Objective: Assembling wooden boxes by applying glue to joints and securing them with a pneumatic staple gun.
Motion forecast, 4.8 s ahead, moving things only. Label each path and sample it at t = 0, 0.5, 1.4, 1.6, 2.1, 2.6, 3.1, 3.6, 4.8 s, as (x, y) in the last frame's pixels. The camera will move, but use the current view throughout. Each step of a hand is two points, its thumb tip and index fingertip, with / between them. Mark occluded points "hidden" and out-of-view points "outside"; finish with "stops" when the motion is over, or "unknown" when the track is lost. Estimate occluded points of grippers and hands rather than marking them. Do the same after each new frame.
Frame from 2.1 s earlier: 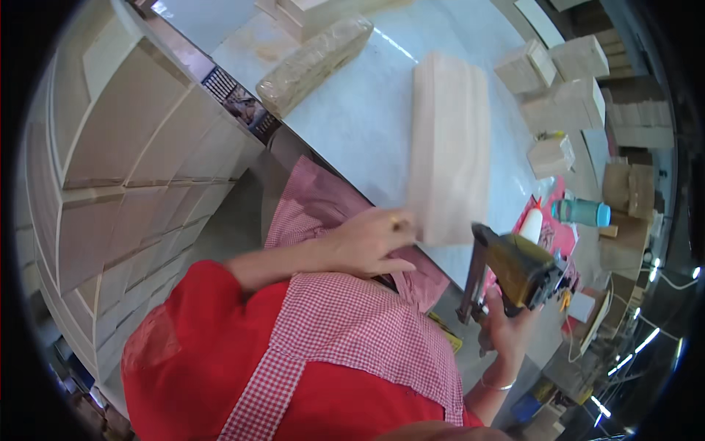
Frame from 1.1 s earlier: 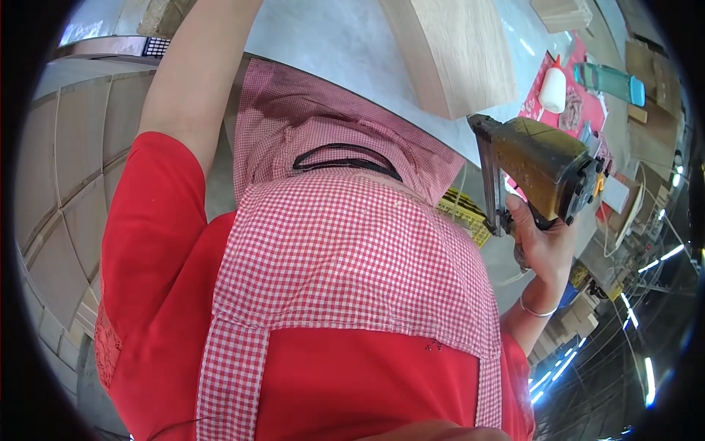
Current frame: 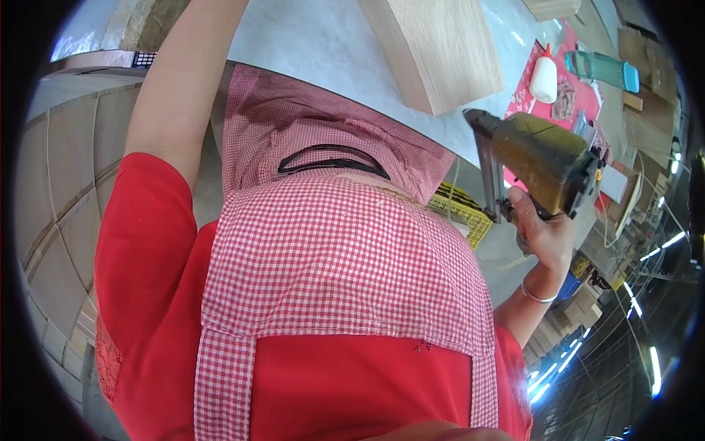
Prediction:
long open wooden box: (437, 46) (415, 46) (436, 56) (441, 58) (447, 60) (447, 63) (421, 52) (410, 53) (401, 33)
pneumatic staple gun: (534, 161) (567, 168) (563, 170) (562, 173) (539, 166) (541, 171) (515, 164) (457, 162) (437, 71)
left hand: outside (307, 62)/(278, 40) (374, 83)/(388, 18) (391, 85)/(404, 23) (415, 97)/(417, 44) (424, 85)/(427, 31) (351, 111)/outside (364, 105)/outside (365, 104)/(340, 0)
right hand: (511, 187)/(521, 176) (545, 178)/(547, 188) (542, 186)/(546, 189) (540, 185)/(546, 188) (516, 183)/(523, 178) (512, 184)/(517, 178) (487, 186)/(501, 167) (432, 196)/(457, 167) (434, 122)/(455, 108)

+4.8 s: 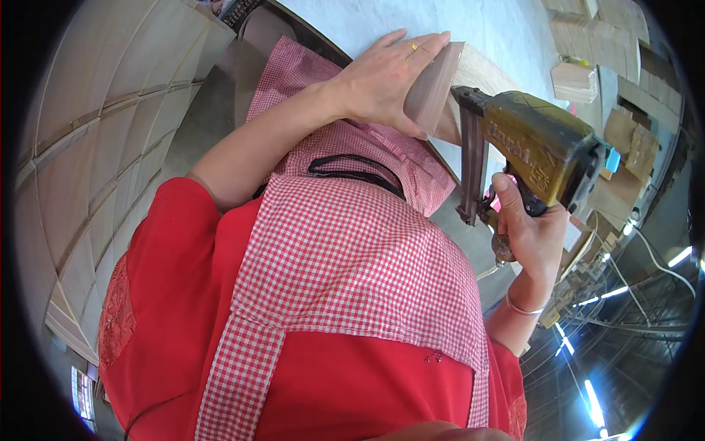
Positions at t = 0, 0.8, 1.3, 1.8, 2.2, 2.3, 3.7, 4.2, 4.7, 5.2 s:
long open wooden box: (479, 86) (460, 31) (416, 4) outside (388, 1) (387, 2) hidden hidden hidden hidden
pneumatic staple gun: (529, 149) (550, 205) (519, 188) (526, 196) stops
left hand: (415, 127)/(446, 34) (346, 42)/(395, 90) (372, 29)/(355, 12) (367, 34)/(369, 8) (352, 68)/(355, 32) (352, 73)/(353, 33) unknown
right hand: (500, 174)/(508, 166) (533, 210)/(548, 211) (505, 190)/(522, 192) (515, 178)/(529, 178) (496, 152)/(512, 144) (494, 152)/(511, 143) (470, 112)/(482, 97) (462, 109)/(475, 92) (496, 101)/(519, 94) (546, 71)/(563, 102)

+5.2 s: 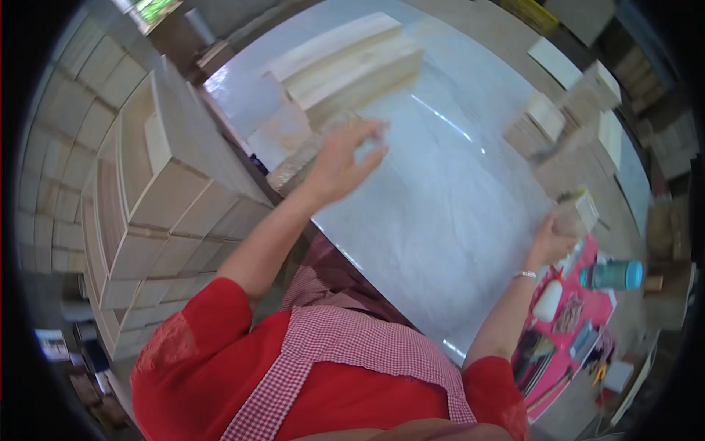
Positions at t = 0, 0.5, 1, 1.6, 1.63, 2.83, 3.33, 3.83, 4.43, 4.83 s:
long wooden plank: (334, 42) (325, 40) (366, 157) (347, 205) (347, 205) (367, 240) (370, 237) stops
small wooden end panel: (568, 220) (569, 244) (509, 279) (471, 311) (470, 310) (431, 273) stops
left hand: (379, 148)/(379, 123) (328, 61)/(297, 45) (344, 150)/(339, 124) (425, 332)/(457, 296) (431, 338)/(462, 303) (409, 290)/(450, 251) stops
right hand: (549, 214)/(575, 236) (549, 244)/(583, 253) (488, 286)/(531, 274) (443, 324)/(488, 289) (443, 323)/(487, 290) (403, 274)/(449, 253) (404, 274)/(448, 252) (404, 274)/(447, 253) (392, 296)/(448, 260) (375, 331)/(415, 292)

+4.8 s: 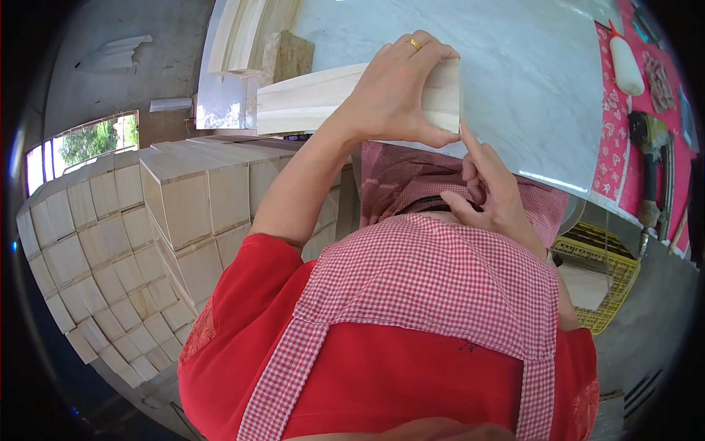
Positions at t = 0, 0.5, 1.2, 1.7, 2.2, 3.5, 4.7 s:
pneumatic staple gun: (651, 154) (651, 154) (654, 141) (655, 134) (568, 123) (534, 37) (652, 146)
long wooden plank: (358, 99) (361, 100) (344, 100) (342, 102) (349, 102) (353, 92) (419, 77)
small wooden end panel: (460, 99) (461, 101) (462, 113) (462, 121) (456, 128) hidden hidden
left hand: (445, 126)/(453, 59) (446, 130)/(454, 61) (462, 121)/(463, 56) (466, 122)/(460, 56) (466, 124)/(457, 60) (473, 122)/(457, 58) (364, 97)/(370, 89)
right hand: (446, 202)/(459, 128) (452, 160)/(471, 87) (646, 167)/(666, 153) (645, 165)/(653, 155) (569, 172)/(576, 125) (558, 80)/(560, 45) (643, 109)/(670, 100)

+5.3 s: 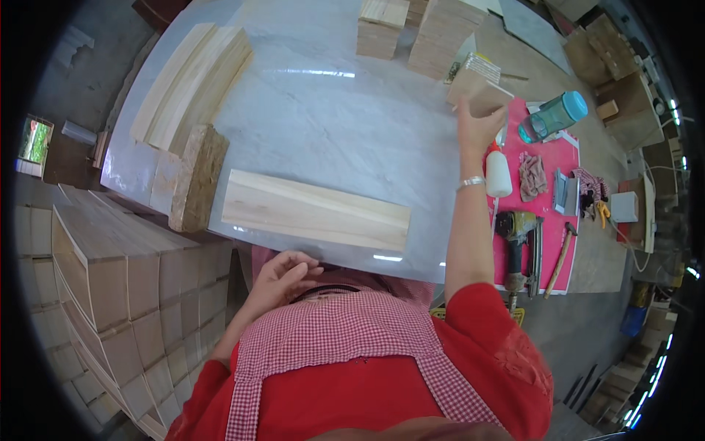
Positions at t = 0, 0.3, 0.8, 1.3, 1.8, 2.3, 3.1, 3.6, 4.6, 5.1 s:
pneumatic staple gun: (518, 240) (518, 240) (518, 240) (518, 240) (518, 240) (518, 240) (518, 240) (518, 240) (540, 224) (488, 265)
long wooden plank: (317, 212) (317, 212) (312, 210) (325, 221) (329, 222) (331, 220) (331, 221) (335, 225) (307, 205) (297, 217)
small wooden end panel: (485, 99) (449, 189) (444, 244) (415, 232) (414, 235) (416, 235) (421, 239) (426, 243) (394, 257) (384, 265)
left hand: (302, 263)/(310, 259) (393, 205)/(395, 182) (404, 252)/(414, 215) (386, 261)/(412, 204) (392, 254)/(412, 197) (390, 254)/(410, 196) (387, 256)/(405, 196) (396, 252)/(410, 197) (413, 241)/(421, 186) (408, 247)/(413, 195)
right hand: (462, 96)/(492, 97) (460, 205)/(451, 173) (422, 252)/(459, 211) (396, 256)/(422, 198) (391, 251)/(411, 197) (390, 253)/(411, 197) (390, 295)/(414, 234) (405, 280)/(414, 255) (528, 241)/(539, 235) (494, 285)/(500, 254)

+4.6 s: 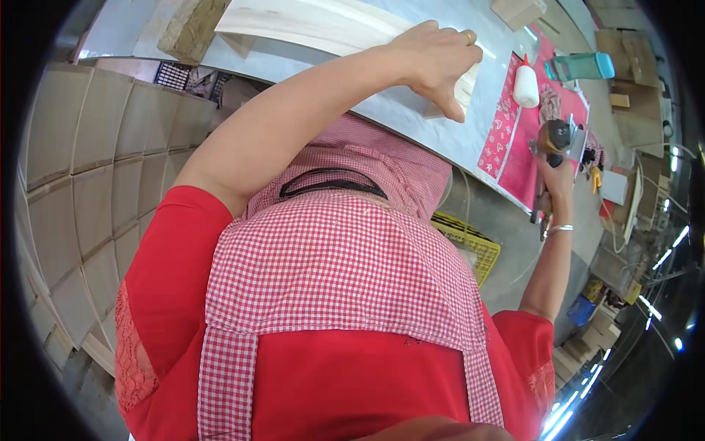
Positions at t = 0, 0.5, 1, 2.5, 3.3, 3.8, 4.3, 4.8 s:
pneumatic staple gun: (554, 149) (544, 138) (543, 128) (568, 102) (544, 159) stops
long wooden plank: (352, 28) (341, 33) (341, 37) (337, 27) (388, 70) (383, 80) stops
small wooden end panel: (239, 44) (227, 50) (231, 51) (237, 33) (290, 19) (286, 35) stops
small wooden end panel: (441, 108) (432, 109) (430, 109) (440, 95) (508, 90) (490, 93) stops
white glue bottle with red nozzle: (525, 85) (525, 85) (525, 85) (525, 85) (525, 85) (571, 84) (392, 60) (385, 46)
left hand: (449, 108)/(467, 57) (449, 109)/(463, 58) (450, 107)/(463, 58) (453, 92)/(448, 37) (395, 113)/(403, 81) (418, 113)/(422, 70) (399, 96)/(400, 59) (400, 98)/(398, 59)
right hand: (538, 163)/(547, 162) (536, 168)/(543, 139) (530, 159)/(537, 130) (555, 116)/(563, 100) (523, 106)/(549, 106) (568, 89)/(573, 89) (394, 72)/(429, 31) (383, 59)/(420, 18)

